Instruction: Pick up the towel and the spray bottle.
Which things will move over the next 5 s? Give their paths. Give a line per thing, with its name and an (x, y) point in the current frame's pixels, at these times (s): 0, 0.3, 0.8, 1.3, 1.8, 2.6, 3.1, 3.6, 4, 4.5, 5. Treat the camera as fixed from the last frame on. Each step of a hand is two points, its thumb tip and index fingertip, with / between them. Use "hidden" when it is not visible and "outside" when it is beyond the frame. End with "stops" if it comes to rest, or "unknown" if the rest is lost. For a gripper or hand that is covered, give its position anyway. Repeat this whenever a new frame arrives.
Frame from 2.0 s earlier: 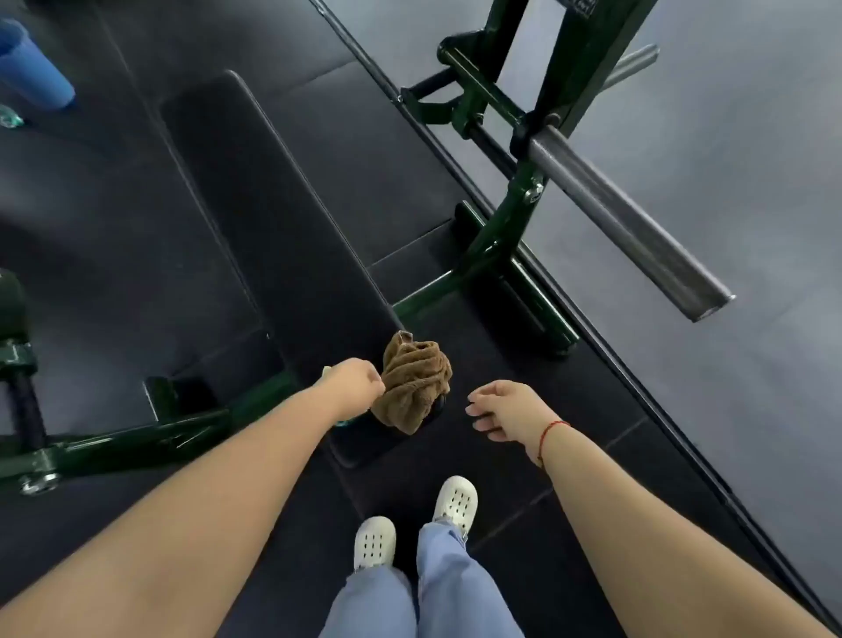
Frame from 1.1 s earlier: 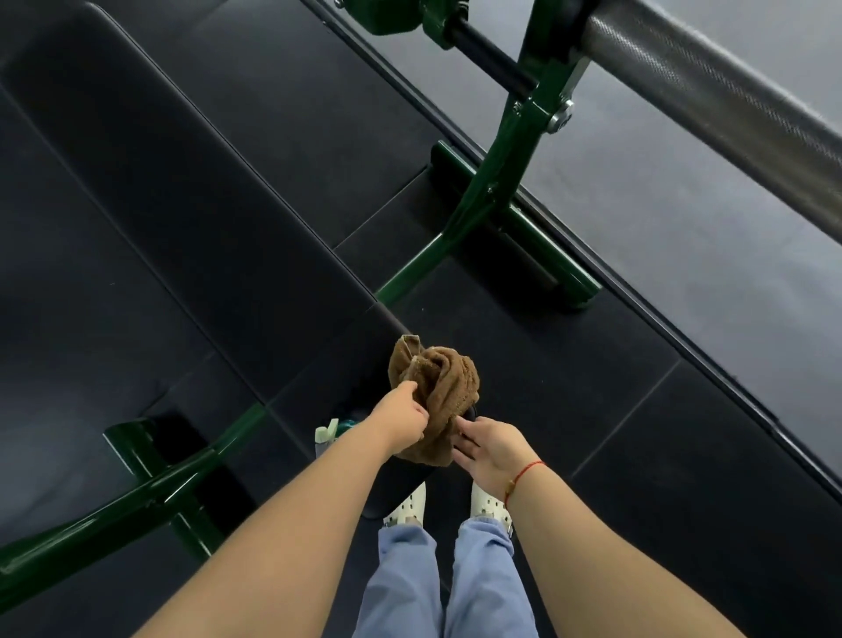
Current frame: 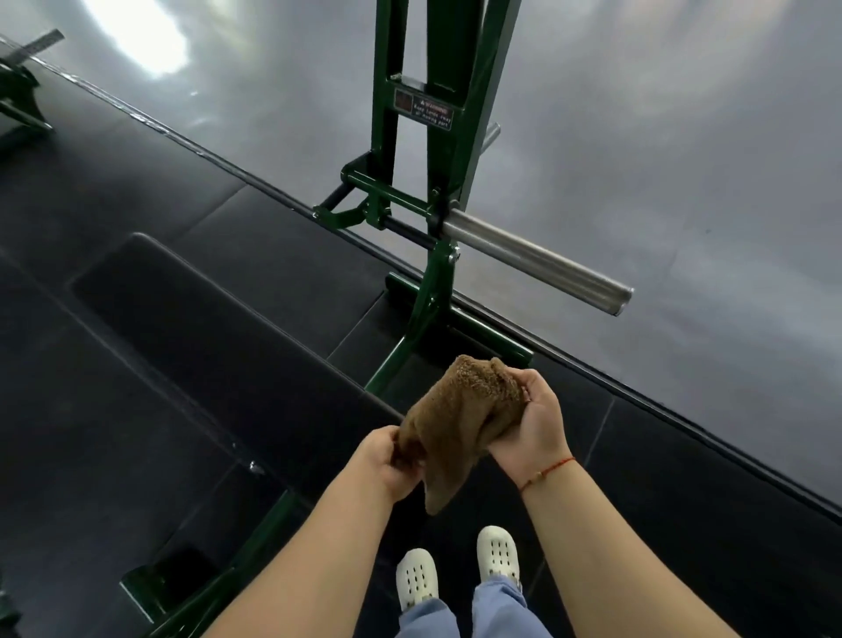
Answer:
brown towel: (460, 421) (494, 413) (518, 395) (498, 427) (520, 446) (661, 492) (727, 510) (737, 532) (806, 591) (815, 598) outside
left hand: (406, 433)/(425, 435) (442, 424)/(450, 421) (445, 368)/(465, 364) (411, 342)/(419, 361) (460, 350)/(456, 365) (547, 415)/(560, 418) (588, 460)/(614, 478) (645, 457)/(650, 469) (779, 510)/(778, 520) (793, 443)/(803, 520) (819, 534)/(766, 444)
right hand: (505, 371)/(482, 367) (542, 351)/(517, 360) (585, 355)/(579, 343) (606, 430)/(587, 395) (625, 443)/(615, 446) (837, 465)/(815, 452) outside outside (823, 509)/(822, 513) (836, 535)/(823, 541) outside

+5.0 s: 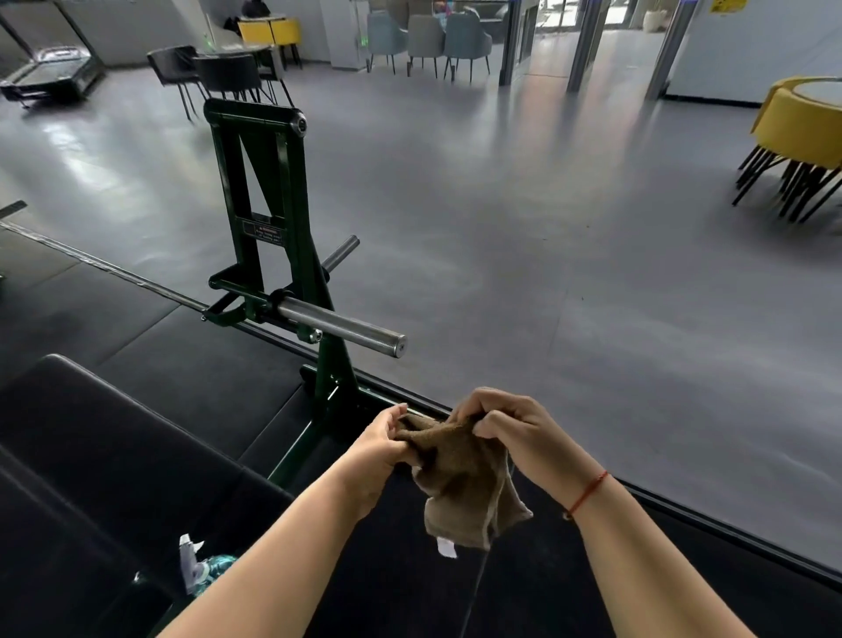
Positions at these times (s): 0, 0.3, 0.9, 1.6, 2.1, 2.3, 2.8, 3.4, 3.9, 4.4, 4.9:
brown towel: (464, 480) (469, 450) (431, 478) (452, 483) (385, 397) (397, 374) (459, 359) (454, 418) (468, 426) (450, 422) (445, 445)
left hand: (429, 466)/(422, 417) (424, 402)/(430, 389) (442, 407)/(455, 394) (390, 439)/(387, 433) (408, 522)/(383, 507) (352, 455)/(417, 453) (359, 411)/(368, 407) (423, 421)/(430, 378) (404, 356)/(467, 377) (387, 408)/(412, 428) (406, 460)/(412, 426)
right hand: (474, 423)/(455, 437) (527, 384)/(521, 396) (434, 447)/(455, 406) (411, 398)/(418, 424) (378, 323)/(360, 334) (397, 285)/(368, 309) (537, 273)/(503, 282) (471, 354)/(462, 358) (431, 386)/(449, 378) (448, 394)/(446, 368) (490, 425)/(478, 410)

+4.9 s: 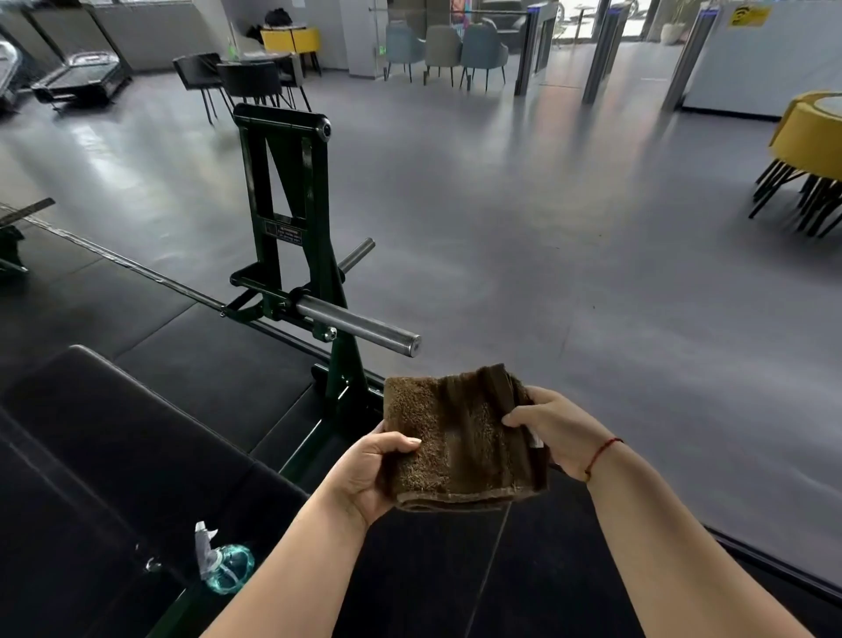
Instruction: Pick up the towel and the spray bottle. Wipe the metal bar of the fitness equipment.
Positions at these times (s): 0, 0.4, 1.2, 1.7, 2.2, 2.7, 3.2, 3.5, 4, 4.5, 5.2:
brown towel: (460, 439) (452, 449) (325, 481) (267, 503) (283, 503) (319, 495) (468, 506) (581, 525) (717, 560) (769, 535) outside
teal spray bottle with grey trigger: (224, 564) (224, 564) (224, 564) (199, 537) (221, 548) (271, 519) (415, 462) (575, 452) (809, 490) (819, 483) (742, 514)
left hand: (423, 451)/(428, 420) (448, 425)/(448, 397) (256, 444)/(316, 437) (186, 541)/(189, 538) (213, 550)/(210, 555) (259, 519)/(265, 519) (415, 435)/(413, 448) (573, 404)/(566, 419) outside outside (780, 552)/(786, 558)
right hand: (504, 422)/(493, 408) (463, 411)/(463, 374) (317, 463)/(343, 419) (266, 482)/(290, 449) (282, 483)/(310, 458) (317, 475)/(347, 454) (468, 490)/(486, 468) (590, 497)/(586, 489) (758, 525)/(744, 507) (800, 523)/(813, 515) outside

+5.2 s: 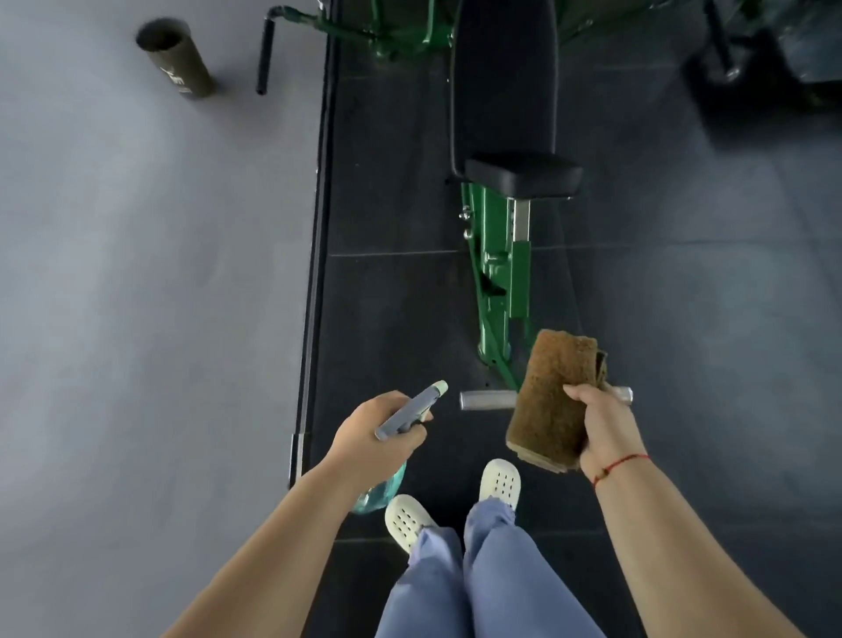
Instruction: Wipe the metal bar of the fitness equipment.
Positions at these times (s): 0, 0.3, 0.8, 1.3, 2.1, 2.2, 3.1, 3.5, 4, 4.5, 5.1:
brown towel: (553, 400) (574, 413) (571, 397) (531, 388) (460, 384) (458, 383) (567, 397) (590, 409) (573, 390) (494, 390) (534, 377)
teal spray bottle with grey trigger: (388, 460) (457, 453) (465, 433) (460, 422) (411, 401) (408, 397) (476, 418) (516, 422) (501, 414) (460, 406) (430, 407)
left hand: (419, 427)/(422, 422) (473, 431)/(492, 418) (483, 415)/(479, 423) (478, 419)/(474, 418) (428, 401)/(427, 395) (424, 398)/(425, 392) (494, 415)/(480, 415) (534, 417)/(515, 421) (513, 412)/(501, 416) (466, 402)/(463, 404) (439, 402)/(436, 405)
right hand: (564, 388)/(569, 373) (582, 397)/(588, 387) (569, 380)/(575, 380) (526, 382)/(545, 370) (455, 391)/(465, 371) (455, 390)/(462, 373) (574, 393)/(580, 389) (596, 404)/(601, 403) (571, 392)/(595, 381) (491, 408)/(503, 393) (537, 373)/(545, 374)

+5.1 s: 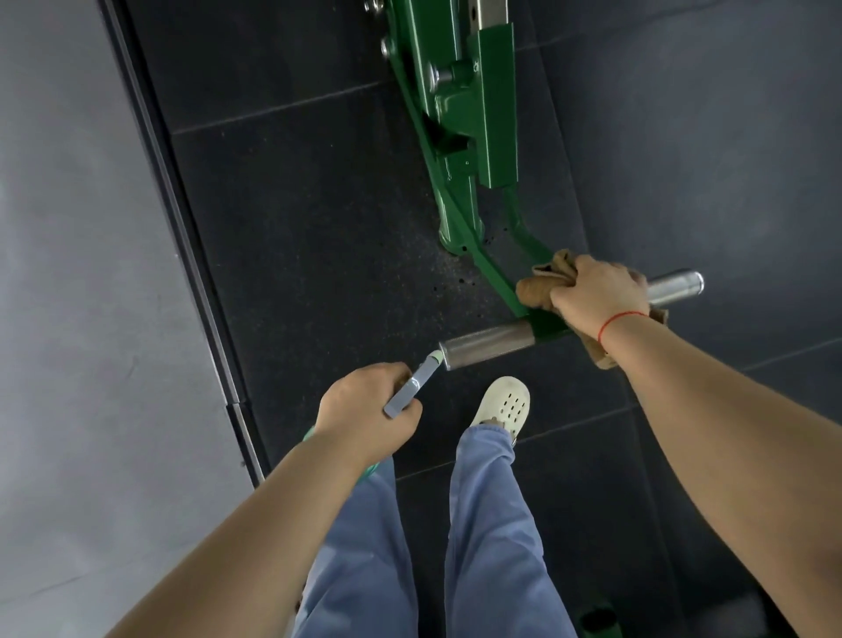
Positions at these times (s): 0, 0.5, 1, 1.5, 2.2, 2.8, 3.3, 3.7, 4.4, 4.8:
brown towel: (555, 292) (554, 320) (486, 324) (473, 340) (526, 369) (490, 380) (534, 364) (500, 370) (452, 385) (441, 376)
teal spray bottle with grey trigger: (399, 403) (396, 402) (403, 386) (368, 387) (415, 378) (436, 362) (446, 351) (435, 365) (371, 372) (307, 355)
left hand: (413, 388)/(409, 397) (409, 389)/(405, 397) (413, 376)/(411, 381) (383, 376)/(386, 374) (428, 372)/(431, 369) (449, 363)/(465, 370) (460, 346)/(454, 362) (447, 362)/(445, 376) (389, 368)/(401, 369) (329, 353)/(341, 353)
right hand: (562, 285)/(572, 283) (530, 284)/(550, 280) (476, 320)/(491, 303) (453, 325)/(468, 322) (531, 383)/(561, 359) (511, 371)/(517, 369) (583, 334)/(563, 324) (558, 335)/(529, 325) (484, 363)/(481, 370) (464, 376)/(497, 381)

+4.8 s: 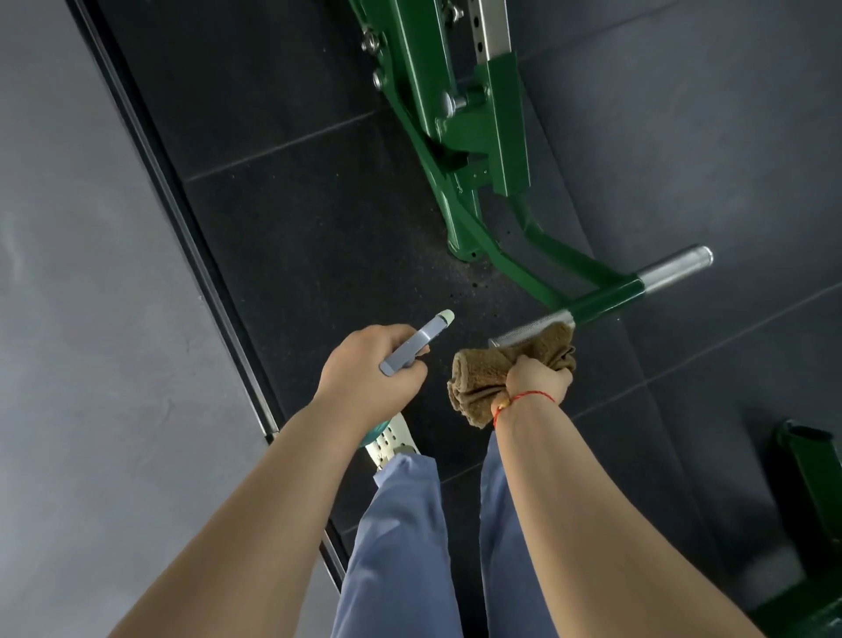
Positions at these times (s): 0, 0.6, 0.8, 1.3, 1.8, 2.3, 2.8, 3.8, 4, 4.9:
brown towel: (500, 368) (529, 234) (525, 228) (542, 134) (517, 93) (509, 135) (508, 115) (526, 106) (528, 144) (494, 128)
teal spray bottle with grey trigger: (401, 360) (424, 232) (462, 173) (481, 125) (467, 98) (429, 79) (437, 82) (425, 99) (415, 107) (410, 129)
left hand: (419, 356)/(431, 355) (448, 234)/(450, 190) (475, 165)/(472, 162) (482, 119)/(477, 123) (478, 92)/(469, 97) (442, 83)/(434, 83) (449, 87)/(444, 87) (442, 106)/(440, 106) (433, 111)/(430, 115) (428, 137)/(422, 137)
right hand: (524, 364)/(550, 366) (537, 222)/(547, 203) (540, 212)/(547, 206) (559, 118)/(564, 117) (515, 103)/(550, 75) (516, 141)/(549, 130) (492, 157)/(520, 113) (545, 81)/(540, 99) (541, 130)/(546, 145) (483, 145)/(483, 127)

